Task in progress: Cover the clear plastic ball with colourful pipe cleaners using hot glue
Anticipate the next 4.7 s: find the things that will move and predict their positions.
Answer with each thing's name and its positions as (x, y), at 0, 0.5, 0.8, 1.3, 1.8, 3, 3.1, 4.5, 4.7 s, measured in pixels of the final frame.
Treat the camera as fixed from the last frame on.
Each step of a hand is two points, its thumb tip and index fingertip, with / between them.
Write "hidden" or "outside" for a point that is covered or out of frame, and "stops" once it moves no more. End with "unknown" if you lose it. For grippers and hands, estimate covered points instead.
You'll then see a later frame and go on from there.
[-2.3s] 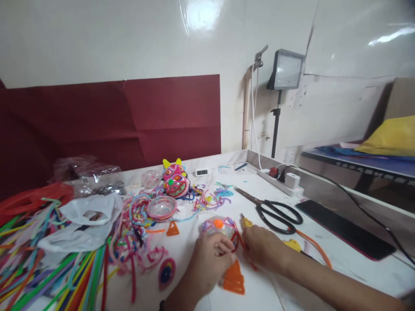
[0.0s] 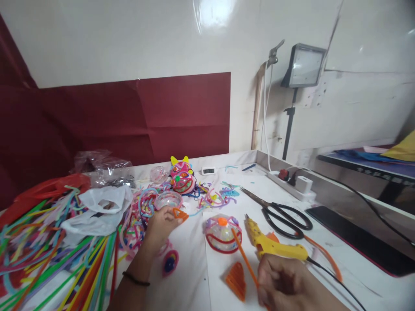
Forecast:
orange pipe-cleaner triangle: (180, 214) (209, 231) (214, 236) (215, 239) (215, 235) (217, 236) (217, 236) (213, 241) (213, 242)
short orange pipe cleaner: (248, 264) (241, 217) (231, 207) (226, 204) (225, 204) (225, 206) (224, 206) (218, 215) (223, 217)
left hand: (182, 219)/(176, 219) (214, 234)/(210, 234) (215, 241)/(212, 239) (220, 241)/(217, 236) (220, 246)/(214, 232) (223, 246)/(218, 245) (223, 245)/(218, 245) (220, 245)/(216, 251) (219, 245)/(215, 253)
right hand: (249, 298)/(266, 295) (230, 231)/(238, 241) (224, 218)/(230, 224) (218, 219)/(227, 220) (217, 219)/(225, 223) (215, 223)/(224, 227) (215, 224)/(224, 227) (220, 237)/(219, 232) (221, 238)/(220, 237)

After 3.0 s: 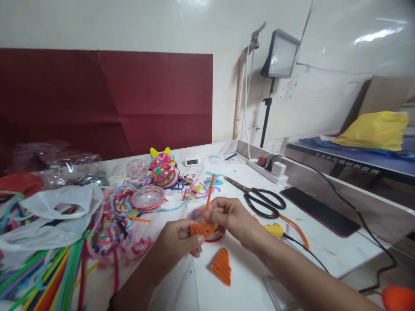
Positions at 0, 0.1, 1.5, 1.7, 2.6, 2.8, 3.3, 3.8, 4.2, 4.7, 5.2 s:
orange pipe-cleaner triangle: (202, 230) (202, 230) (198, 235) (198, 236) (198, 237) (197, 237) (194, 226) (193, 224) (192, 223) (192, 222) (198, 231)
short orange pipe cleaner: (209, 197) (209, 197) (202, 208) (208, 210) (212, 219) (212, 222) (222, 235) (225, 243) stops
left hand: (209, 238)/(203, 237) (208, 237)/(203, 237) (205, 238)/(201, 244) (204, 238)/(201, 246) (204, 237)/(199, 245) (203, 238)/(200, 244) (192, 227)/(194, 237) (192, 224)/(195, 233) (192, 222)/(197, 228) (195, 224)/(200, 229) (195, 219)/(197, 230)
right hand: (199, 217)/(209, 219) (199, 218)/(209, 219) (205, 230)/(204, 225) (206, 230)/(205, 229) (212, 232)/(207, 242) (211, 231)/(203, 240) (206, 214)/(218, 234) (199, 216)/(200, 233) (199, 216)/(201, 232) (196, 217)/(204, 237) (195, 218)/(210, 234)

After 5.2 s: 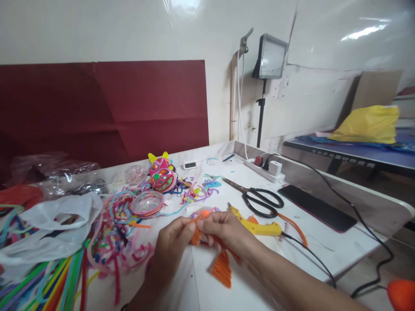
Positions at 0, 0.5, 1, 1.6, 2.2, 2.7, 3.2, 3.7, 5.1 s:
orange pipe-cleaner triangle: (196, 235) (194, 231) (192, 231) (193, 234) (192, 230) (195, 230) (200, 234) (200, 237) (199, 248)
short orange pipe cleaner: (222, 244) (218, 248) (214, 246) (200, 228) (199, 227) (205, 224) (203, 218) (200, 217) (197, 220)
left hand: (194, 223)/(196, 234) (197, 216)/(197, 231) (201, 220)/(198, 229) (202, 224)/(201, 234) (200, 223)/(198, 232) (202, 228)/(203, 235) (205, 235)/(207, 245) (208, 235)/(207, 242) (207, 233)/(203, 236)
right hand: (192, 222)/(208, 237) (201, 233)/(203, 237) (200, 236)/(203, 237) (198, 232)/(203, 241) (198, 227)/(203, 237) (199, 232)/(204, 241) (201, 241)/(203, 253) (206, 235)/(207, 249) (203, 242)/(214, 252)

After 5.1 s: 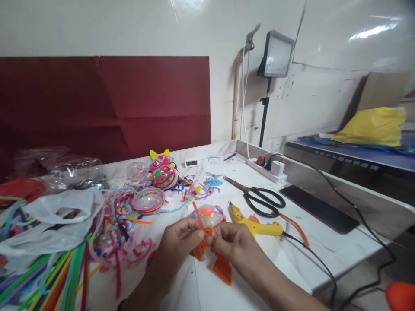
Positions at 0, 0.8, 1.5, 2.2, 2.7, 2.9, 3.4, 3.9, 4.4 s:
short orange pipe cleaner: (199, 217) (197, 220) (208, 231) (212, 248) (215, 248) (215, 250) (207, 233) stops
left hand: (209, 231)/(204, 233) (206, 233)/(203, 237) (207, 240)/(207, 241) (206, 236)/(206, 236) (201, 234)/(203, 233) (200, 234)/(203, 233) (204, 233)/(203, 231) (203, 227)/(202, 237) (202, 225)/(202, 234)
right hand: (205, 239)/(215, 249) (204, 236)/(211, 239) (209, 230)/(210, 239) (213, 241)/(205, 245) (207, 230)/(219, 250) (202, 234)/(213, 250) (201, 238)/(211, 241) (203, 239)/(212, 243) (202, 242)/(207, 243)

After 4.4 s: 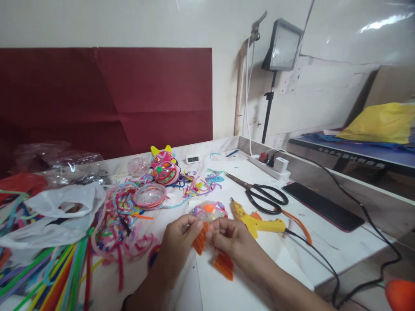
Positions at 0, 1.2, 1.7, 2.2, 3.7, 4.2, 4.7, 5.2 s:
orange pipe-cleaner triangle: (200, 239) (200, 235) (202, 239) (203, 236) (203, 243) (202, 244) (203, 246) (202, 252)
left hand: (204, 221)/(203, 230) (210, 224)/(206, 232) (216, 231)/(212, 241) (214, 230)/(210, 239) (215, 238)/(212, 242) (216, 239)/(209, 236) (218, 241)/(212, 238) (217, 243)/(215, 247)
right hand: (203, 238)/(208, 239) (203, 233)/(208, 234) (214, 231)/(216, 244) (208, 233)/(218, 241) (213, 236)/(215, 242) (210, 236)/(213, 240) (209, 240)/(211, 235) (209, 244)/(211, 238)

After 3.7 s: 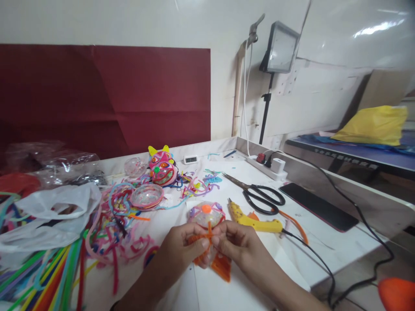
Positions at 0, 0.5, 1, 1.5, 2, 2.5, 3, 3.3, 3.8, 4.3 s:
orange pipe-cleaner triangle: (200, 244) (200, 246) (200, 248) (200, 254) (199, 257) (197, 257) (198, 247) (198, 245) (200, 249) (199, 257)
short orange pipe cleaner: (210, 231) (209, 231) (208, 232) (209, 235) (210, 242) (209, 239) (207, 237) (208, 236) (210, 238) (213, 242)
right hand: (210, 238)/(212, 243) (207, 237)/(211, 241) (206, 241)/(208, 236) (206, 245)/(208, 239) (204, 244)/(209, 239) (219, 247)/(207, 255) (216, 238)/(214, 245) (206, 243)/(214, 254) (206, 243)/(213, 252) (215, 242)/(215, 253)

